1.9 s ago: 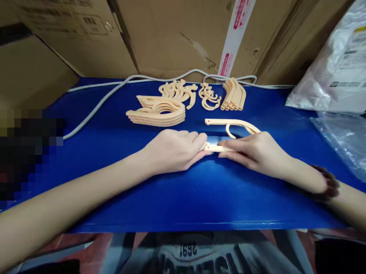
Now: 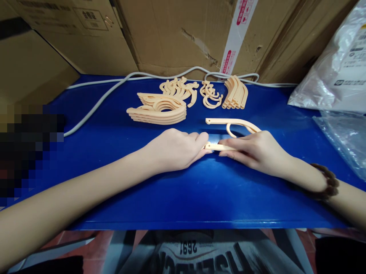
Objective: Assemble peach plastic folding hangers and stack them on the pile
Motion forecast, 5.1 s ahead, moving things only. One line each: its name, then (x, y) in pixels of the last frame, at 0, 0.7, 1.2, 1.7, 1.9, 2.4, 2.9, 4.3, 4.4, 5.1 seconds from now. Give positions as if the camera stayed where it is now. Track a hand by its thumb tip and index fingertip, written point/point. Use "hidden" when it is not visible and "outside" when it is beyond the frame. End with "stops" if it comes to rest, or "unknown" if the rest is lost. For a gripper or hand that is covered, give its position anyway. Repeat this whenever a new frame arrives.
peach folding hanger body: (237, 134) (236, 136) (237, 134) (238, 134) (237, 134) (237, 134) (237, 133) (230, 135) (230, 137) (231, 141)
small curved peach hanger clip: (203, 145) (203, 146) (203, 146) (202, 146) (202, 147) hidden hidden hidden hidden (203, 136)
left hand: (210, 149)/(196, 146) (210, 147)/(195, 146) (209, 147)/(197, 145) (208, 147)/(197, 147) (207, 147)/(196, 147) (206, 150)/(195, 151) (206, 146)/(196, 146) (206, 149)/(197, 148) (208, 157)/(198, 154) (207, 150)/(206, 156)
right hand: (224, 153)/(214, 145) (223, 155)/(215, 151) (224, 152)/(214, 144) (223, 152)/(215, 142) (223, 152)/(216, 142) (223, 153)/(217, 144) (222, 151)/(217, 142) (233, 132)/(229, 130) (234, 132)/(229, 130) (232, 132)/(226, 126)

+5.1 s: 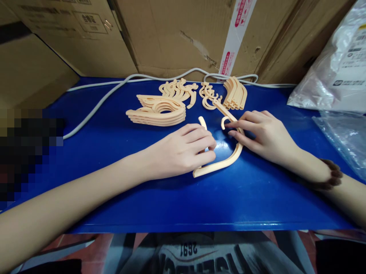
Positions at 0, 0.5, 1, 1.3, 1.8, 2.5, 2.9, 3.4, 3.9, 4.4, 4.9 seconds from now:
peach folding hanger body: (230, 142) (231, 141) (231, 140) (231, 140) (230, 139) (228, 137) (223, 141) (220, 141) (216, 144) (212, 144) (205, 142)
small curved peach hanger clip: (203, 137) (208, 144) (212, 149) (212, 150) (214, 151) hidden hidden (210, 133) (212, 131) (212, 132) (207, 131)
left hand: (206, 151)/(206, 157) (203, 148)/(211, 148) (208, 153)/(214, 154) (208, 156)/(215, 157) (211, 162)/(214, 156) (207, 149)/(215, 147) (202, 142)/(200, 144) (204, 144)/(200, 141) (210, 153)/(212, 139) (210, 149)/(210, 141) (206, 145)/(204, 136)
right hand: (232, 133)/(226, 127) (232, 133)/(227, 126) (233, 131)/(227, 127) (231, 132)/(226, 127) (231, 134)/(227, 130) (229, 137)/(227, 134) (226, 144)/(225, 139) (223, 150)/(223, 142) (225, 151)/(221, 145) (232, 139)/(225, 135) (228, 145)/(219, 140)

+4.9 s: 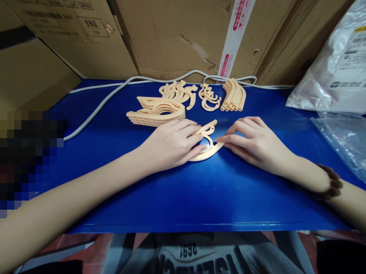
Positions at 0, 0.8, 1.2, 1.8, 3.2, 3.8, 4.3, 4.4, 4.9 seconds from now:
peach folding hanger body: (205, 143) (203, 143) (202, 142) (202, 142) (202, 141) (202, 140) (200, 135) stops
small curved peach hanger clip: (207, 132) (207, 131) (210, 128) (209, 127) hidden (208, 130) (206, 125) stops
small curved peach hanger clip: hidden hidden hidden (180, 89) (223, 123) (224, 125) (228, 127) (229, 127) (233, 132)
left hand: (206, 146)/(203, 137) (208, 147)/(203, 134) (212, 162)/(213, 150) (211, 161)/(207, 154) (209, 159)/(215, 150) (207, 155)/(212, 151) (207, 144)/(206, 142) (207, 143)/(205, 140) (208, 146)/(208, 141)
right hand: (227, 145)/(218, 141) (223, 145)/(216, 142) (188, 90)/(190, 91) (180, 87)/(183, 88) (226, 125)/(221, 131) (227, 131)/(216, 128) (228, 128)/(223, 129) (227, 130)/(223, 130) (225, 137)/(222, 135)

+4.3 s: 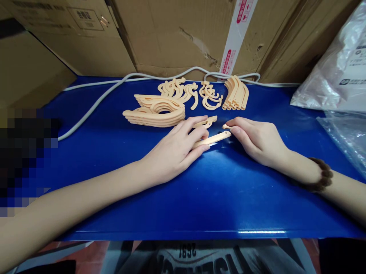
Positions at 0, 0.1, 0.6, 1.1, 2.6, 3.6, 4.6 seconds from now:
small curved peach hanger clip: (207, 125) (207, 124) (206, 124) (209, 129) (208, 130) (209, 132) (210, 135)
small curved peach hanger clip: (230, 127) (232, 127) (236, 132) (238, 135) (237, 137) (237, 141) (240, 147)
left hand: (209, 145)/(207, 143) (208, 144)/(207, 141) (210, 148)/(210, 141) (211, 151)/(212, 148) (212, 151)/(208, 152) (211, 150)/(207, 154) (212, 153)/(209, 155)
right hand: (231, 129)/(225, 129) (230, 130)/(225, 130) (228, 138)/(225, 136) (229, 143)/(227, 142) (228, 143)/(230, 142) (227, 144)/(235, 142) (228, 148)/(233, 143)

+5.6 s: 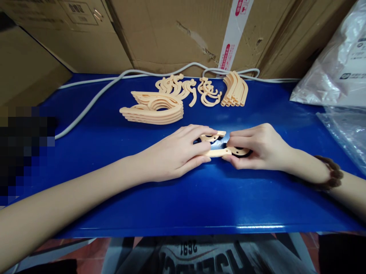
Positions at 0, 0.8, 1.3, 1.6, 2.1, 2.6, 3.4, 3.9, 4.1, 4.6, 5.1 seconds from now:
peach folding hanger body: (203, 145) (200, 153) (199, 150) (199, 149) (198, 150) (198, 150) (201, 145) (201, 145) (202, 143) (203, 143) (205, 143)
small curved peach hanger clip: (211, 139) (212, 133) (209, 125) (207, 122) (206, 122) (206, 121) (209, 125) (209, 125) (210, 124) (211, 127) (211, 127)
small curved peach hanger clip: (240, 151) (240, 177) (240, 163) (240, 156) (223, 158) (211, 170) hidden hidden hidden (210, 150) (210, 150)
left hand: (209, 159)/(209, 159) (202, 152)/(215, 149) (205, 145)/(210, 134) (206, 144)/(208, 132) (205, 143)/(207, 131) (204, 143)/(206, 132) (204, 147)/(209, 136) (206, 147)/(209, 135) (207, 144)/(210, 135) (198, 134)/(212, 132) (194, 137)/(211, 135)
right hand: (225, 156)/(233, 155) (224, 203)/(244, 180) (219, 167)/(230, 164) (227, 139)/(239, 140) (214, 185)/(220, 159) (216, 192)/(203, 173) (221, 168)/(204, 165) (224, 163)/(210, 162) (228, 159)/(215, 157) (233, 148)/(213, 144) (233, 149)/(212, 142)

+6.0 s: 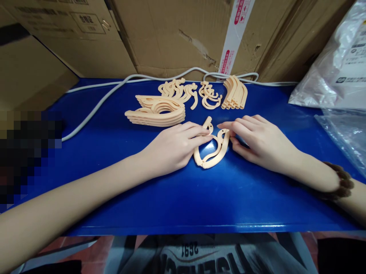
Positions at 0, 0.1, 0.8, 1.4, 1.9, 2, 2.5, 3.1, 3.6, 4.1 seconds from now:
peach folding hanger body: (210, 145) (211, 144) (217, 148) (216, 142) (214, 139) (214, 139) (215, 139) (215, 137) (175, 99) (157, 102)
small curved peach hanger clip: (209, 129) (209, 129) (200, 148) (198, 147) (198, 146) (198, 147) (199, 148) (197, 144) (155, 106) hidden
small curved peach hanger clip: (218, 147) (219, 147) (221, 140) (216, 130) (217, 127) (218, 128) (218, 128) (217, 126) (170, 89) (153, 95)
left hand: (197, 143)/(213, 139) (198, 143)/(213, 137) (207, 162)/(215, 124) (213, 161)/(219, 117) (213, 162)/(222, 120) (213, 160)/(223, 121) (209, 155)/(218, 124) (212, 162)/(218, 122) (174, 113)/(178, 76) (152, 112)/(157, 87)
right hand: (231, 138)/(220, 129) (230, 138)/(220, 128) (221, 168)/(211, 135) (230, 135)/(227, 135) (230, 136)/(238, 142) (229, 137)/(238, 142) (229, 137)/(236, 142) (229, 135)/(236, 142) (227, 148)/(222, 140) (224, 149)/(215, 136)

